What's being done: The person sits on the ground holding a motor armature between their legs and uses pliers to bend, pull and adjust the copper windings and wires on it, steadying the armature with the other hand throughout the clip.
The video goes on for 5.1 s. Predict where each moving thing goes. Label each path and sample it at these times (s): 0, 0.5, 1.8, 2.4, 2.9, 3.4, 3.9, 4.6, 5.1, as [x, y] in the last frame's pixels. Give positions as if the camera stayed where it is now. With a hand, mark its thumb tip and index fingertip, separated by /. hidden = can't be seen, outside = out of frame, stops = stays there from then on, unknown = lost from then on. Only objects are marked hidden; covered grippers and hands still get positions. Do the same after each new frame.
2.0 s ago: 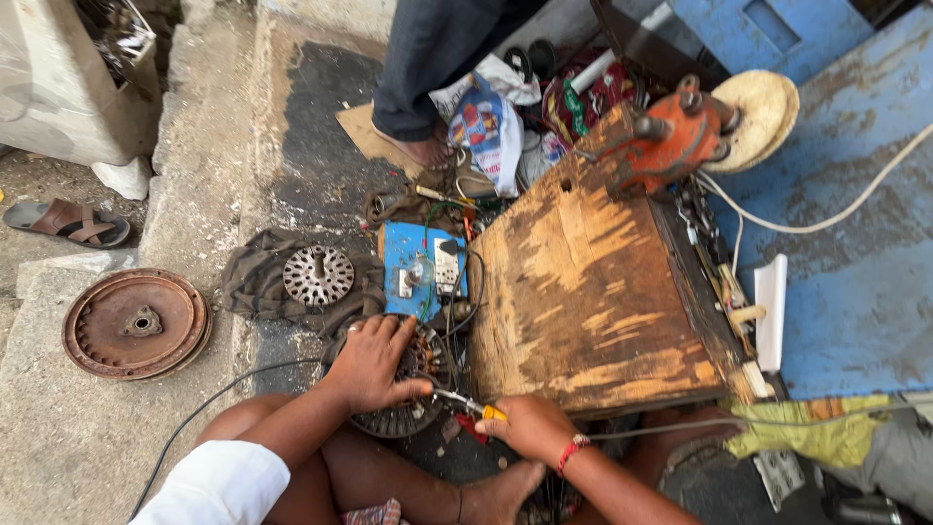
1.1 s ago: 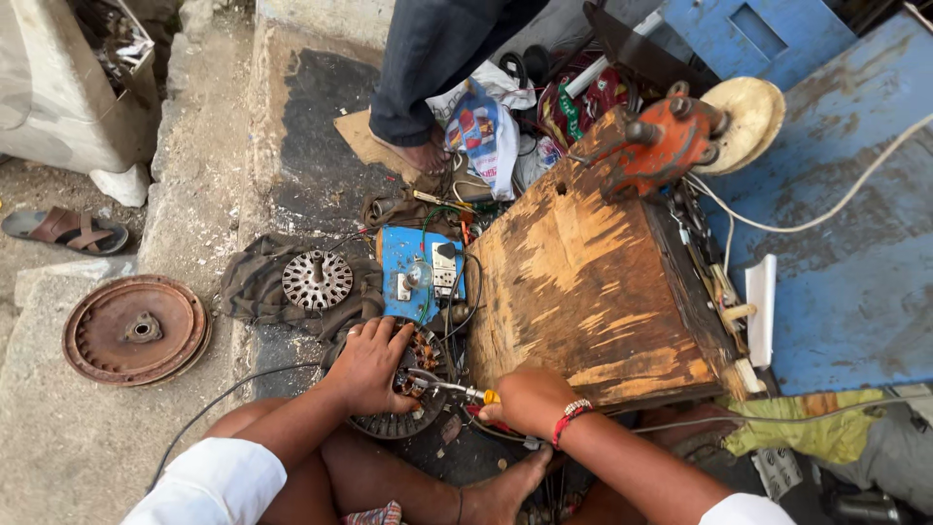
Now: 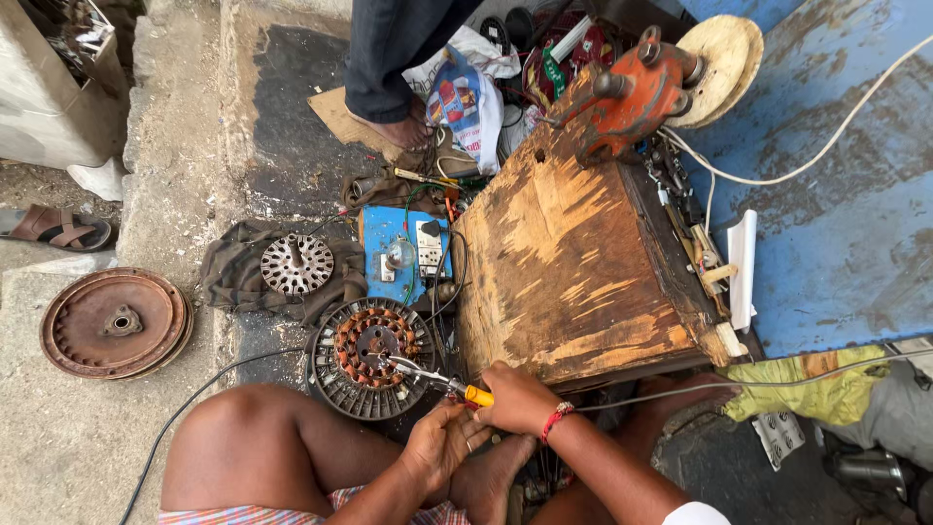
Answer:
yellow-handled locking pliers: [455, 388] [456, 385] [454, 389] [460, 385] [460, 371] [467, 371] [480, 409] [458, 427] [456, 434]
motor armature with copper windings: [373, 356] [373, 356] [373, 361] [373, 362] [373, 364] [402, 381] [398, 383] stops
left hand: [471, 384]/[485, 374] [430, 405]/[442, 392] [400, 317]/[403, 300] [421, 382]/[405, 293] [404, 389]/[397, 304] [435, 414]/[441, 331] [421, 418]/[436, 338] [413, 416]/[426, 325] [415, 415]/[424, 325]
right hand: [482, 414]/[493, 389] [480, 416]/[465, 386] [462, 408]/[480, 396] [470, 406]/[487, 390] [476, 396]/[491, 382] [509, 362]/[516, 362] [491, 431]/[503, 413] [461, 451]/[470, 428] [451, 454]/[467, 441]

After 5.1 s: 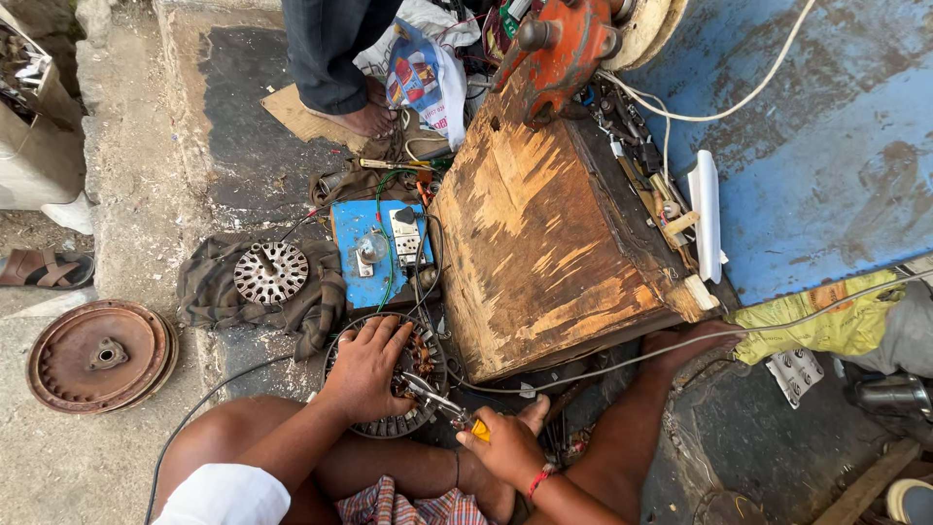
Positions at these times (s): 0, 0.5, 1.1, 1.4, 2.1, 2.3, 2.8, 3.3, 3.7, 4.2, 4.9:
yellow-handled locking pliers: [461, 417] [455, 419] [445, 413] [447, 399] [437, 400] [438, 401] [432, 394] [431, 395] [431, 387] [435, 367] [422, 392]
motor armature with copper windings: [385, 375] [385, 373] [371, 358] [374, 359] [367, 357] [365, 362] [361, 356] stops
left hand: [411, 405]/[409, 315] [410, 403]/[406, 315] [404, 394]/[406, 299] [426, 357]/[399, 291] [379, 279]/[351, 298] [373, 279]/[346, 300] [367, 268]/[342, 288] [369, 265]/[344, 280] [348, 264]/[333, 287] [347, 272]/[334, 289] [352, 281]/[334, 288]
right hand: [457, 438]/[473, 423] [446, 427]/[467, 413] [441, 410]/[462, 396] [439, 410]/[462, 403] [435, 410]/[455, 399] [429, 412]/[450, 400] [424, 401]/[441, 382] [419, 402]/[437, 375] [420, 391]/[438, 374] [438, 395]/[443, 371] [415, 379]/[434, 364]

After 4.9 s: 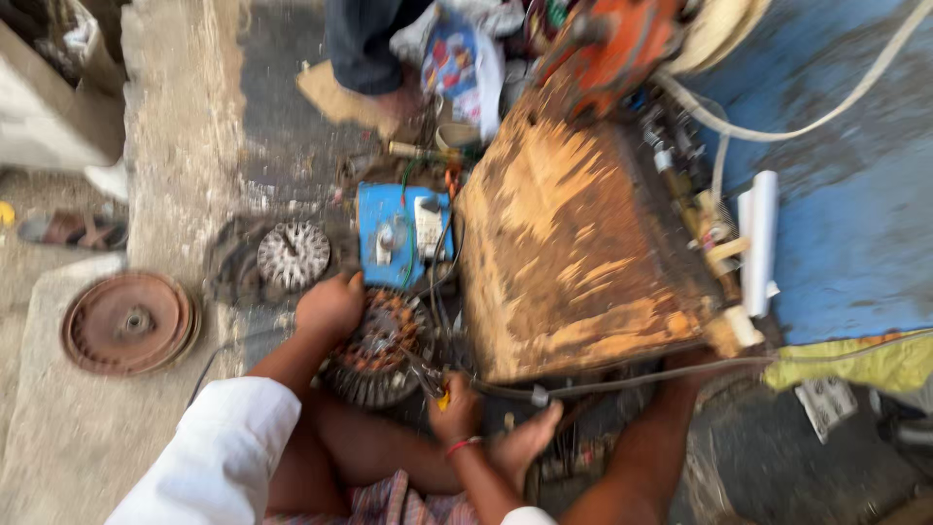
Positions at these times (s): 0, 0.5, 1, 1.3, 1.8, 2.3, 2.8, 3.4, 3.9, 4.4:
yellow-handled locking pliers: [433, 388] [454, 387] [488, 379] [477, 368] [471, 376] [464, 361] [463, 365] [470, 363] [467, 360] [465, 371]
left hand: [372, 270]/[354, 275] [373, 262]/[351, 275] [405, 371]/[410, 341] [390, 367]/[401, 348] [379, 382]/[388, 368] [385, 377]/[395, 359] [376, 292]/[373, 280] [376, 295]/[374, 283] stops
right hand: [427, 374]/[448, 361] [436, 389]/[450, 377] [481, 396]/[493, 387] [480, 395]/[494, 383] [476, 398]/[473, 369] [493, 386]/[494, 373] [489, 382]/[491, 369] [501, 375]/[499, 370] [502, 378]/[501, 371] [474, 392]/[483, 377]

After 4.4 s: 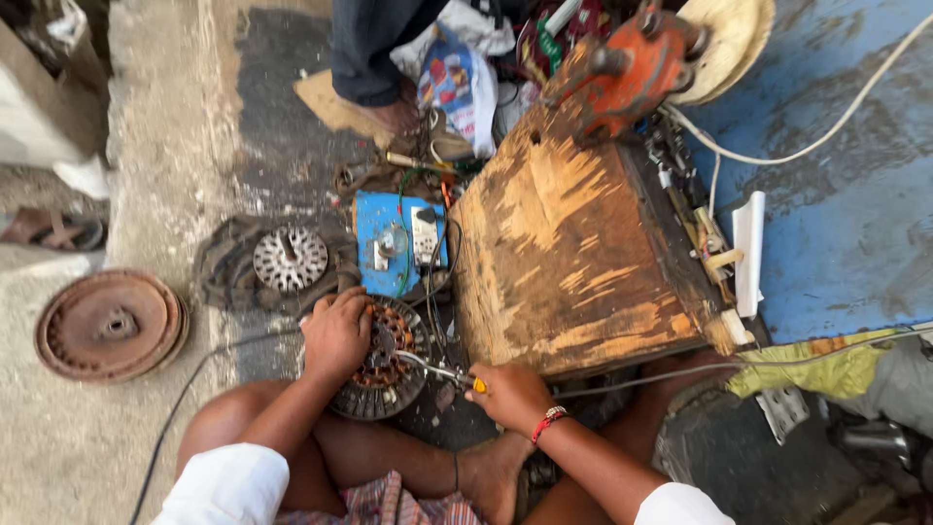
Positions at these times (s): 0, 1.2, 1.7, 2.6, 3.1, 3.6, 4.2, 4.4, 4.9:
right hand: [467, 398]/[475, 384] [452, 406]/[471, 394] [459, 388]/[477, 379] [461, 399]/[469, 399] [467, 402]/[493, 403] [470, 406]/[492, 396] [458, 405]/[483, 412] [461, 401]/[488, 395] [455, 404]/[480, 386]

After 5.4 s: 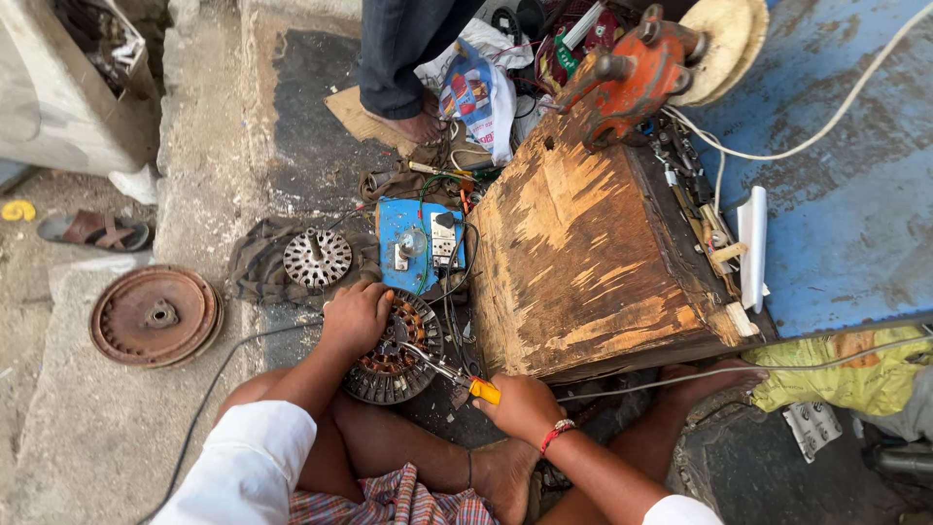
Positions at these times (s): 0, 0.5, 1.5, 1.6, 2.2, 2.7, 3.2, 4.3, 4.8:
yellow-handled locking pliers: [462, 379] [465, 392] [472, 369] [476, 367] [479, 368] [466, 387] [461, 398] [464, 422] [465, 410]
motor armature with copper windings: [386, 344] [392, 347] [384, 348] [385, 347] [384, 346] [386, 352] [391, 350] [408, 361] [397, 359]
left hand: [402, 278]/[394, 274] [414, 282]/[409, 279] [400, 284]/[390, 283] [399, 283]/[389, 285] [408, 283]/[403, 273] [408, 277]/[381, 261] [422, 281]/[398, 278] [447, 301]/[426, 285] [427, 284]/[410, 282]
right hand: [470, 403]/[494, 394] [461, 398]/[485, 390] [493, 385]/[507, 376] [506, 378]/[516, 371] [491, 386]/[509, 375] [466, 399]/[491, 391] [458, 395]/[481, 389] [457, 413]/[482, 412] [447, 423]/[473, 417]

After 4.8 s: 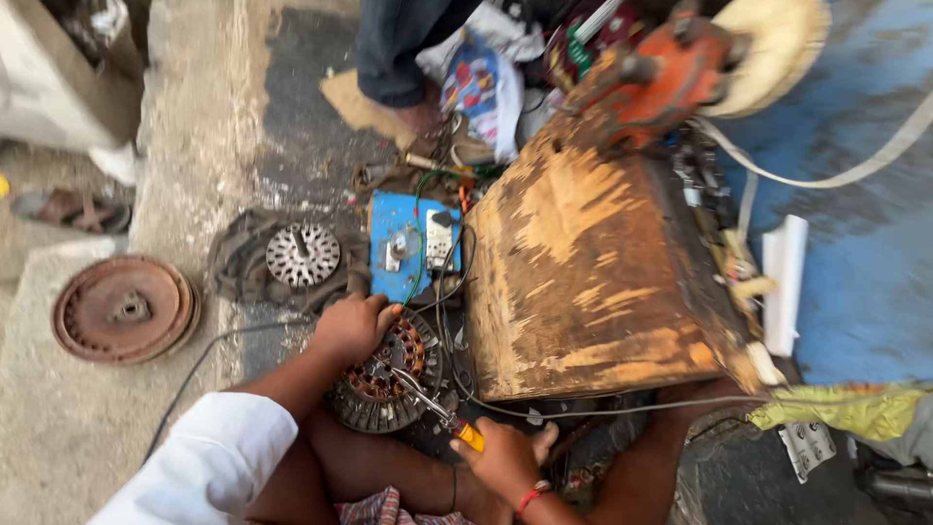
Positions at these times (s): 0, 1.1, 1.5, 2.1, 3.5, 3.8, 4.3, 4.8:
yellow-handled locking pliers: [452, 421] [468, 403] [476, 382] [479, 395] [436, 403] [489, 391] [477, 430] [478, 416]
left hand: [418, 291]/[400, 286] [412, 294]/[390, 297] [407, 293]/[393, 300] [409, 301]/[403, 283] [413, 409]/[420, 323] [428, 410]/[431, 322] [425, 421]/[431, 318] [448, 346]/[431, 289]
right hand: [432, 436]/[461, 429] [475, 423]/[501, 417] [501, 403]/[519, 387] [497, 415]/[519, 400] [492, 394]/[490, 411] [579, 382]/[555, 406] [510, 455]/[494, 429] [502, 449]/[519, 440]

